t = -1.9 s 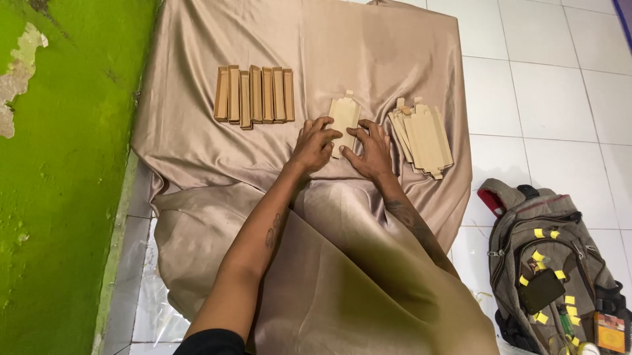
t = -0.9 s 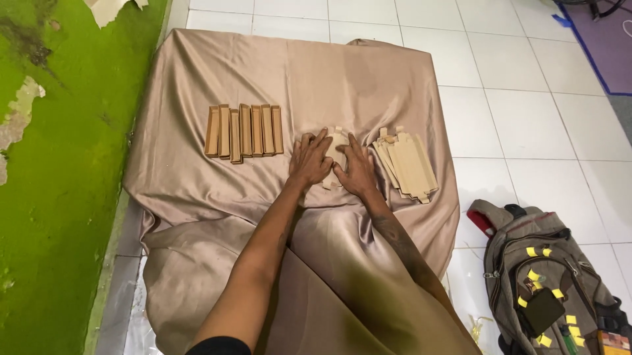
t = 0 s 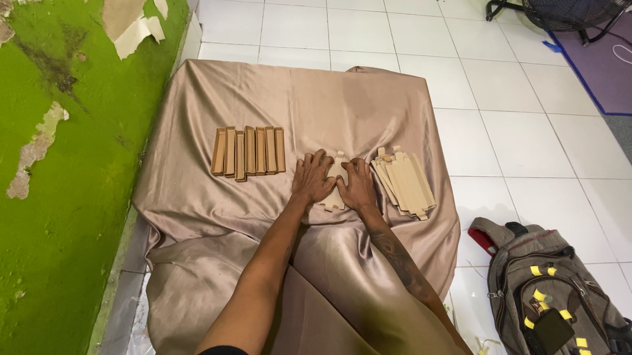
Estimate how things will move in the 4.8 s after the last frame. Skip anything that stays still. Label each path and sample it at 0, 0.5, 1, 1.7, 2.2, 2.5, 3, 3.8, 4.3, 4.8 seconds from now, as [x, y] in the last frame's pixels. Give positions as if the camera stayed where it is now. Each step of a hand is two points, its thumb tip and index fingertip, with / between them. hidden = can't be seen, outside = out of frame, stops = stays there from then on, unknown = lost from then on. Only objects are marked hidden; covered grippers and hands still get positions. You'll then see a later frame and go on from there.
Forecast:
tan cardboard box blank: [335, 180] [335, 180] [335, 181] [330, 168] [330, 168] [330, 168] [330, 168] [323, 161] [325, 161] [330, 167]
left hand: [331, 180]/[333, 165] [331, 179]/[331, 168] [328, 180]/[333, 163] [325, 200]/[326, 191] [325, 189]/[322, 190] [326, 192]/[325, 187] [327, 192]/[328, 185] [314, 184]/[317, 177] [320, 181]/[322, 176] [319, 182]/[316, 172]
right hand: [338, 179]/[342, 167] [338, 178]/[341, 165] [337, 181]/[337, 167] [333, 194]/[334, 191] [334, 192]/[333, 187] [334, 195]/[330, 191] [332, 201]/[331, 195] [330, 206]/[333, 177] [336, 193]/[345, 166] [333, 196]/[337, 177]

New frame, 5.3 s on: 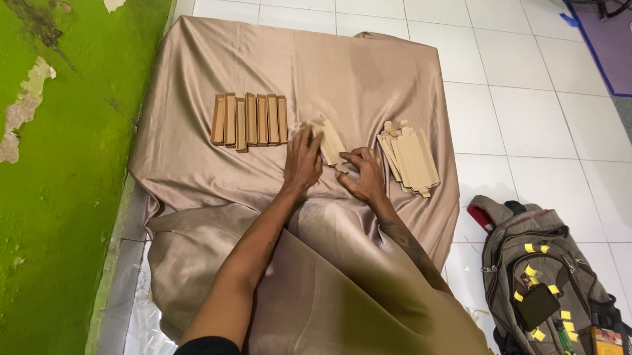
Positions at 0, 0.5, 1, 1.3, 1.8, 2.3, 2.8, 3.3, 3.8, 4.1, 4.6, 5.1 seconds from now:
left hand: [318, 156]/[321, 133] [328, 164]/[331, 159] [331, 161]/[328, 155] [329, 166]/[327, 161] [329, 172]/[329, 157] [330, 171]/[327, 148] [332, 167]/[326, 166] [324, 161]/[317, 149] [307, 155]/[303, 143] [309, 155]/[313, 151] [309, 156]/[306, 144] [312, 159]/[314, 149]
right hand: [338, 176]/[339, 156] [339, 172]/[341, 167] [339, 168]/[336, 163] [338, 172]/[335, 164] [335, 172]/[333, 165] [336, 174]/[329, 160] [338, 169]/[338, 164] [346, 170]/[349, 168] [353, 160]/[352, 158] [351, 165]/[346, 159] [348, 163]/[365, 140] [341, 169]/[336, 148]

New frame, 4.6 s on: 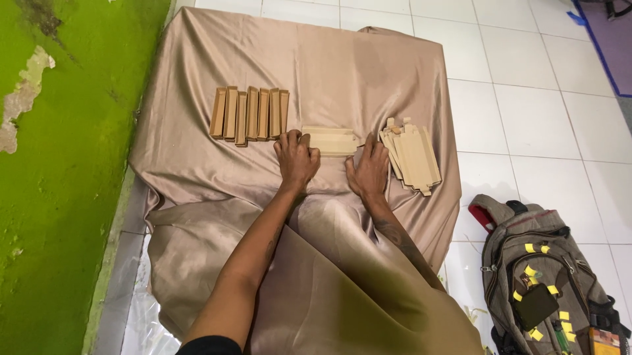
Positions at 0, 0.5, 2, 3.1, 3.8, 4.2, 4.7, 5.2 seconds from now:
left hand: [312, 151]/[309, 139] [314, 155]/[316, 145] [317, 153]/[314, 141] [331, 161]/[326, 160] [321, 156]/[316, 154] [329, 157]/[325, 156] [334, 164]/[325, 160] [330, 153]/[328, 152]
right hand: [350, 159]/[368, 136] [343, 165]/[338, 143] [353, 155]/[357, 150] [339, 162]/[336, 157] [349, 160]/[345, 144] [344, 161]/[343, 156] [340, 165]/[342, 161] [344, 157]/[346, 157]

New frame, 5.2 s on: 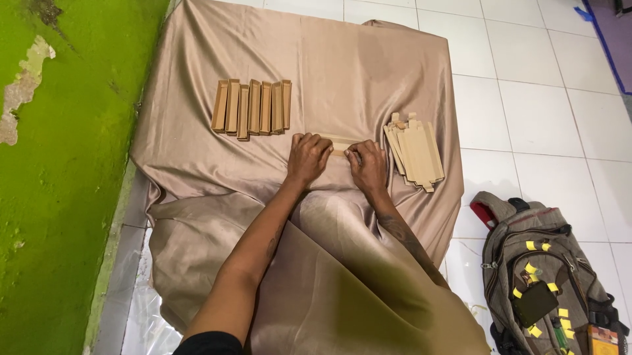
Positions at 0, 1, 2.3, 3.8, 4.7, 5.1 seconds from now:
left hand: [332, 148]/[330, 147] [329, 147]/[325, 143] [326, 148]/[325, 142] [340, 157]/[331, 140] [326, 157]/[330, 147] [334, 163]/[331, 151]
right hand: [347, 152]/[348, 152] [343, 158]/[343, 142] [342, 156]/[348, 141] [338, 166]/[345, 147] [343, 157]/[342, 144] [348, 156]/[346, 147]

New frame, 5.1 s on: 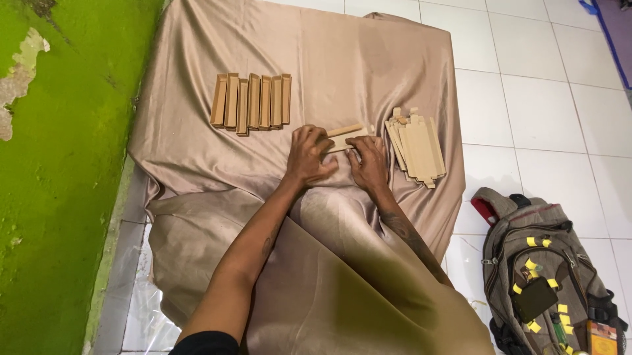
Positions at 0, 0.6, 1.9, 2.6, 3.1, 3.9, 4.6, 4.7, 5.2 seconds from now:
left hand: [334, 159]/[331, 147] [325, 147]/[328, 143] [334, 149]/[329, 150] stops

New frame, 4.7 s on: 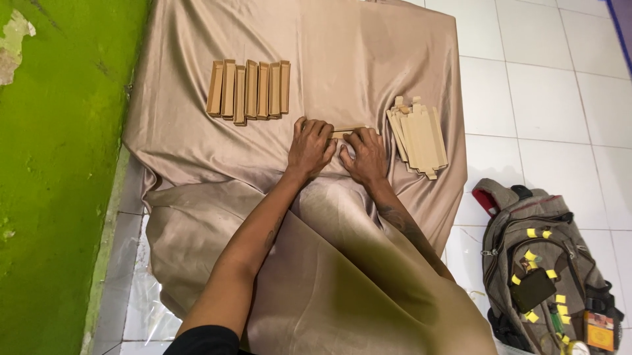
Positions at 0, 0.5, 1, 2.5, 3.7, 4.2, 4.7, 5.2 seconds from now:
tan cardboard box blank: [341, 134] [340, 134] [344, 134] [328, 136] [329, 137] [332, 136] [338, 136] [346, 138]
right hand: [343, 146]/[344, 138] [349, 145]/[349, 141] [350, 144]/[351, 137] [352, 142]/[351, 137] [347, 142]/[349, 138] [341, 149]/[345, 139] [342, 147]/[353, 135] [366, 134]/[372, 122]

